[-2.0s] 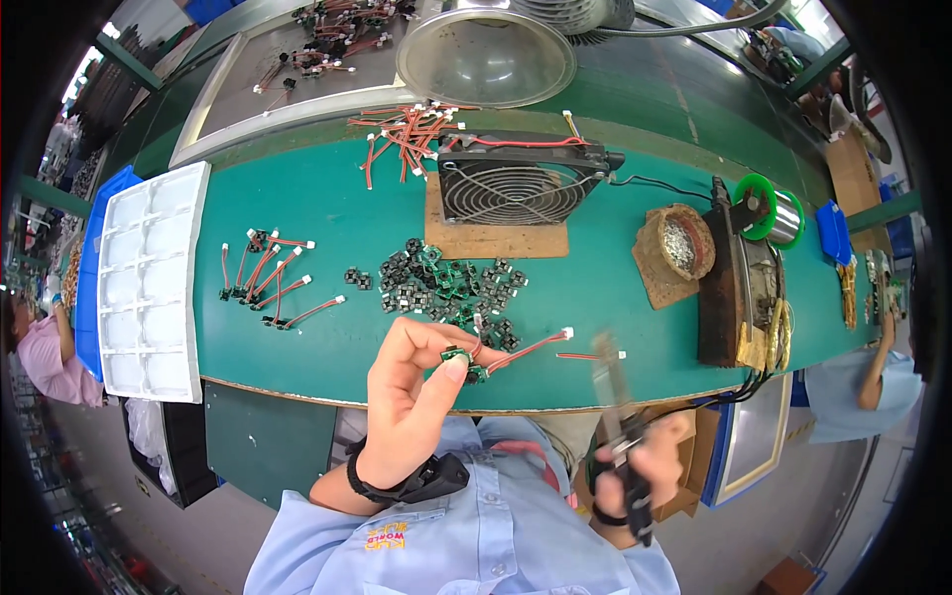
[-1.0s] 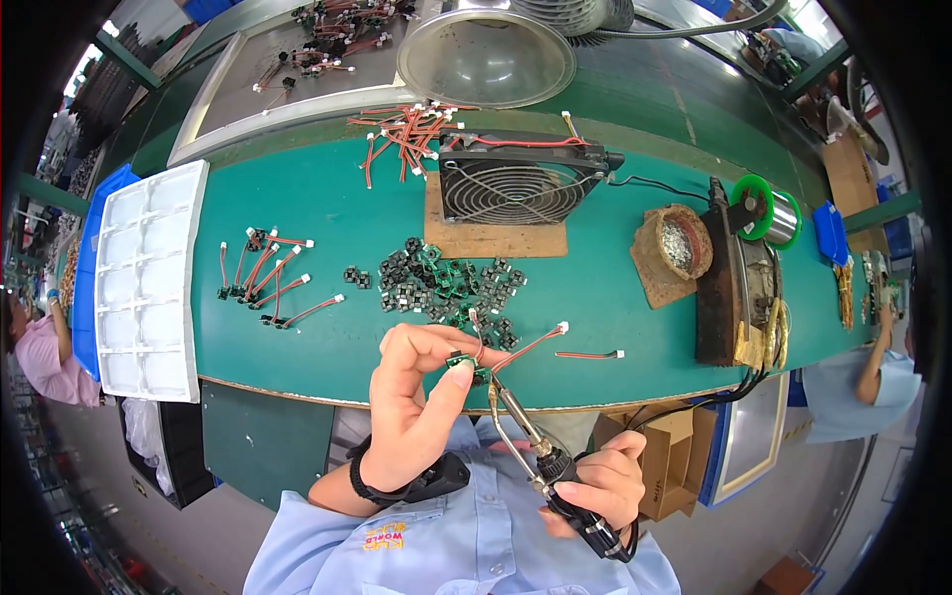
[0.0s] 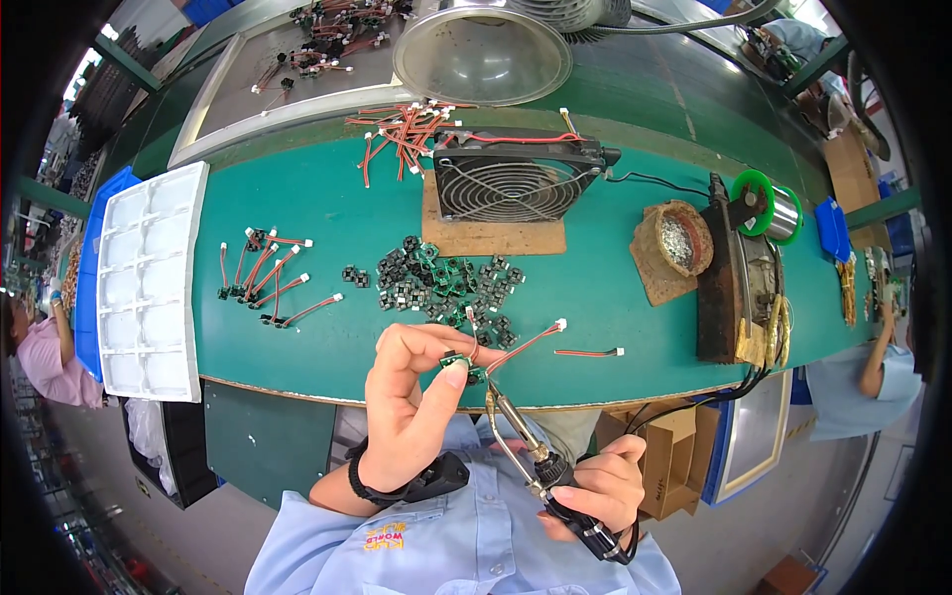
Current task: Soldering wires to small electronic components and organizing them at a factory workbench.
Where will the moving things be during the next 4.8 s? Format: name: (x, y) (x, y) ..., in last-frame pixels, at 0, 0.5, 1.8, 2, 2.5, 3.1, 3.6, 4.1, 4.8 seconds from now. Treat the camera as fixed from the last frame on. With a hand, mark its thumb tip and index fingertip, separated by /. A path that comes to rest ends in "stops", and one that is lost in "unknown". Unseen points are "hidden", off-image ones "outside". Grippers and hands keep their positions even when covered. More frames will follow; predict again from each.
black soldering iron with solder feed tube: (553, 473) (687, 353) (555, 469) (557, 473) (678, 351) (603, 393) (638, 377) (664, 377) (747, 242)
small green circuit boards with red leads: (466, 366) (462, 368) (461, 363) (461, 362) (460, 391) (478, 391) hidden hidden hidden
left hand: (458, 369)/(448, 356) (453, 360)/(447, 354) (454, 363)/(447, 350) (451, 362)/(446, 351) (449, 379)/(453, 376) (469, 395)/(468, 384) (243, 332)/(227, 318) (281, 304)/(255, 240) (284, 366)/(285, 354)
right hand: (532, 512)/(554, 489) (658, 353)/(692, 333) (539, 503)/(552, 484) (543, 504)/(560, 485) (652, 362)/(676, 342) (586, 455)/(598, 408) (612, 424)/(632, 394) (653, 406)/(684, 373) (768, 292)/(749, 256)

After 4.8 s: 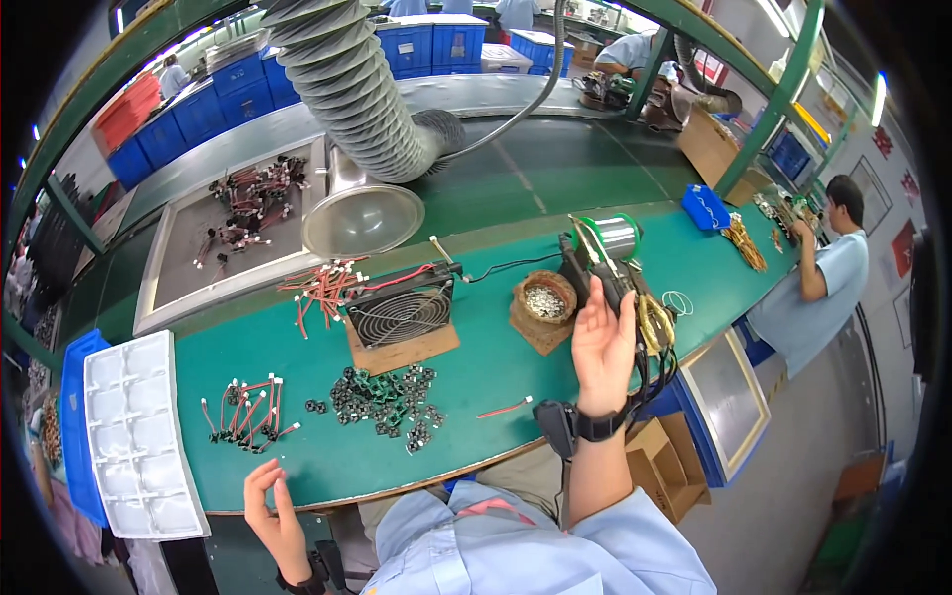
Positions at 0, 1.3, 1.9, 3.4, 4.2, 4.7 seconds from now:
bundle of red wires with white connectors: (323, 286) (323, 286) (323, 286) (338, 290) (341, 287) (338, 308)
left hand: (279, 483)/(277, 473) (322, 482)/(326, 479) (306, 492)/(310, 489) (345, 329)/(337, 281) (353, 311)/(338, 284) (335, 329)/(329, 308)
right hand: (632, 297)/(605, 281) (623, 289)/(606, 274) (623, 290)/(606, 276) (544, 401)/(534, 403) stops

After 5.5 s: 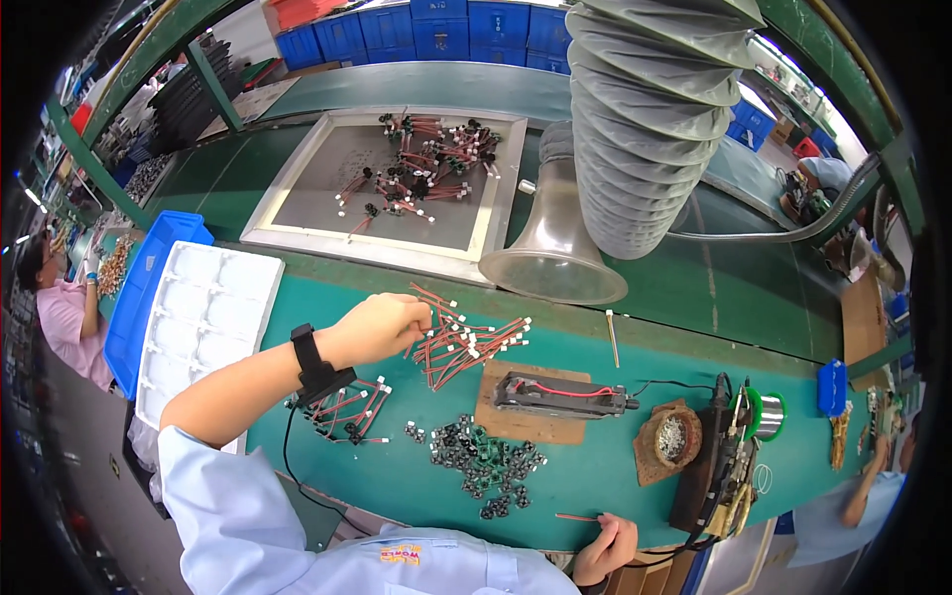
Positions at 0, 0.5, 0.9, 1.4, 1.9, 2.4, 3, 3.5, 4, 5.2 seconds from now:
bundle of red wires with white connectors: (458, 345) (457, 346) (458, 340) (457, 329) (315, 323) (468, 515) (482, 529) (486, 536) (496, 537) (409, 511)
left hand: (416, 332)/(420, 324) (404, 348)/(421, 350) (440, 349)/(459, 355) (445, 334)/(454, 326) (339, 262)/(351, 275) (478, 474)/(488, 478) (487, 517)/(511, 517) (488, 538)/(493, 530) (491, 541)/(494, 532) (424, 499)/(428, 493)
right hand: (615, 522)/(606, 520) (617, 519)/(609, 518) (619, 521)/(609, 519) (618, 518)/(608, 516) (621, 528)/(613, 521) (487, 540)/(487, 534) (509, 520)/(512, 517) (516, 528)/(523, 523) (519, 536)/(536, 532) (427, 531)/(425, 492)

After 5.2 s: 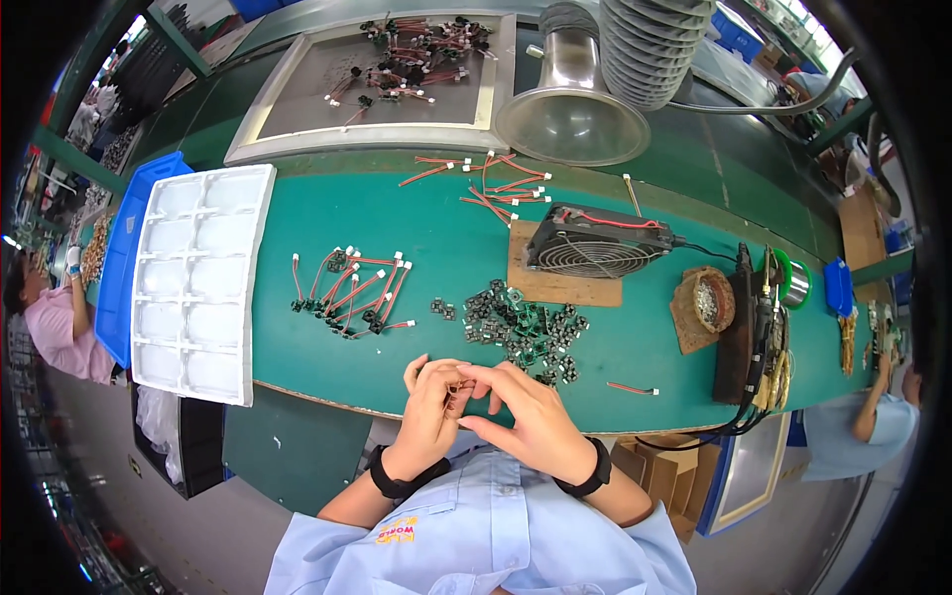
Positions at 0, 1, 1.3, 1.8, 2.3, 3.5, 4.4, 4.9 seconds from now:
bundle of red wires with white connectors: (454, 396) (422, 356) (419, 342) (351, 351) (327, 366) (409, 347) (430, 346) (441, 358)
small bunch of red wires with white connectors: (509, 193) (509, 193) (509, 193) (509, 193) hidden (427, 328) hidden hidden
left hand: (463, 388)/(467, 380) (411, 317)/(427, 340) (410, 298)/(432, 310) (343, 323)/(350, 331) (321, 337)/(324, 346) (391, 324)/(418, 306) (436, 351)/(456, 343) (455, 364)/(456, 341)
right hand: (472, 424)/(467, 373) (491, 407)/(487, 375) (537, 395)/(532, 372) (433, 291)/(425, 252) (502, 185)/(514, 170) (426, 341)/(434, 332) (446, 347)/(436, 307) (455, 367)/(423, 325)

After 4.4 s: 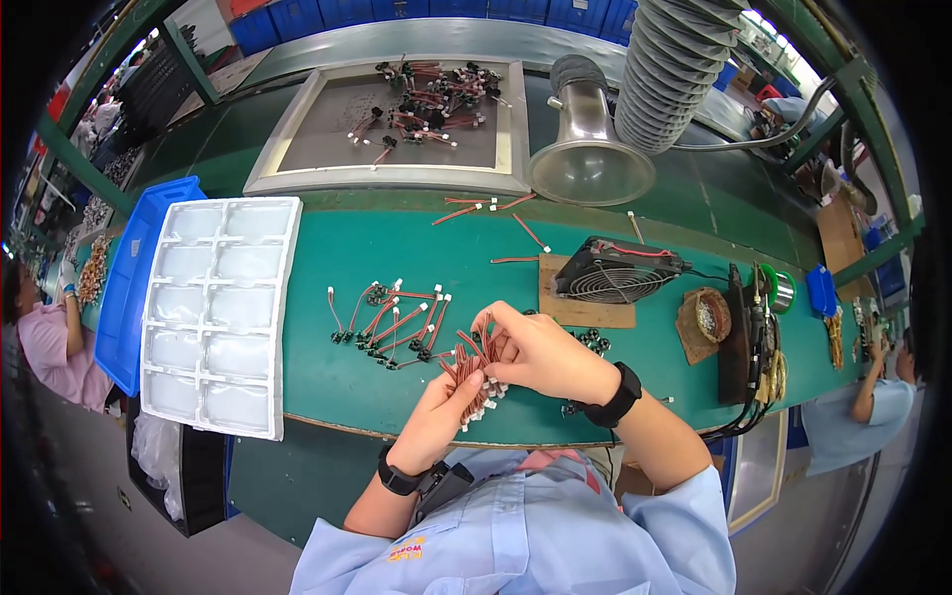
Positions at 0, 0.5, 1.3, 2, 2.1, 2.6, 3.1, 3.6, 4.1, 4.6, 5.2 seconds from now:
bundle of red wires with white connectors: (474, 372) (488, 382) (469, 377) (486, 383) (488, 396) (490, 401) (486, 407) (504, 420) (489, 416) (511, 450) (515, 451)
black wire with white connector: hidden hidden hidden hidden hidden hidden hidden (568, 387) (696, 377) stops
left hand: (479, 376)/(494, 370) (496, 388)/(496, 367) (461, 358)/(482, 358) (503, 384)/(506, 377) (501, 385)/(496, 377) (497, 392)/(492, 385) (494, 400)/(485, 393) (518, 412)/(505, 410) (528, 421)/(538, 421) (534, 438)/(542, 423) (531, 454)/(535, 433)
right hand: (494, 370)/(483, 335) (505, 387)/(479, 350) (470, 426)/(485, 369) (468, 410)/(461, 359) (459, 420)/(453, 370) (482, 424)/(485, 366) (512, 417)/(503, 396) (592, 395)/(591, 387) (715, 397)/(721, 386) (580, 436)/(572, 417) (552, 434)/(549, 420)

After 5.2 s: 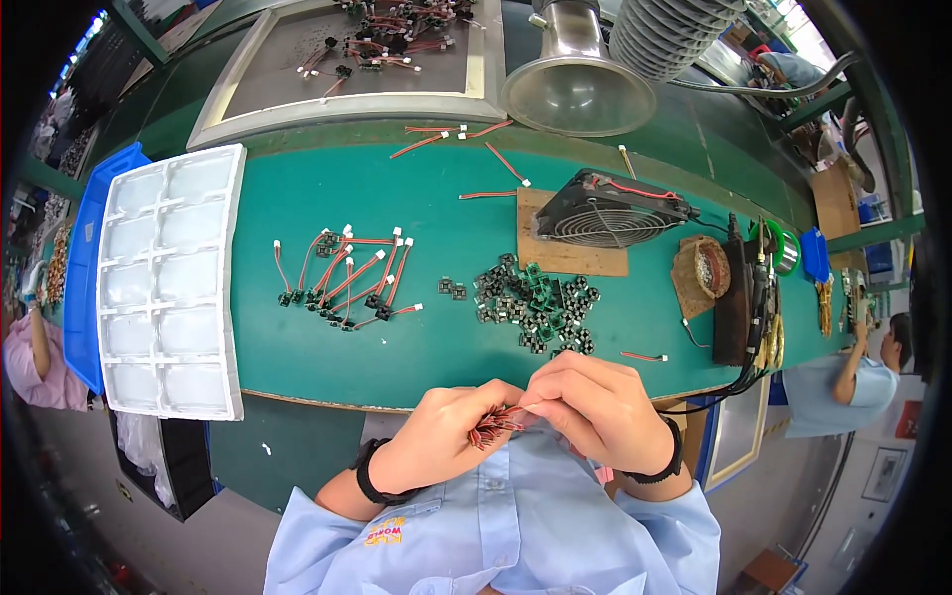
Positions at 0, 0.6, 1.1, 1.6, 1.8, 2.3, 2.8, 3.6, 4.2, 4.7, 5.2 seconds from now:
bundle of red wires with white connectors: (492, 427) (499, 435) (414, 419) (393, 424) (378, 401) (336, 389) (325, 378) (317, 370) (319, 371) (343, 359) (434, 396)
pair of red wires with white connectors: (497, 178) (497, 178) (497, 178) (466, 233) (448, 267) (402, 356) (366, 362) (356, 365) (359, 364) hidden hidden
few red wires with white connectors: (433, 135) (433, 135) (433, 135) (433, 135) (433, 135) (433, 135) (433, 135) (433, 135) (420, 151) (407, 156) (486, 387)
left hand: (511, 428)/(516, 406) (507, 424)/(513, 397) (449, 394)/(458, 386) (418, 394)/(430, 391) (399, 378)/(417, 375) (367, 362)/(390, 334) (322, 338)/(350, 345) (317, 340)/(344, 349) (319, 340)/(345, 350) (340, 323)/(364, 337) (459, 380)/(478, 348)
right hand: (535, 410)/(532, 396) (538, 422)/(534, 404) (510, 353)/(506, 318) (489, 160)/(496, 156) (467, 153)/(468, 151) (406, 377)/(406, 364) (417, 216)/(426, 205) (444, 165)/(444, 165) (431, 154)/(432, 129) (421, 173)/(417, 153) (493, 405)/(497, 357)

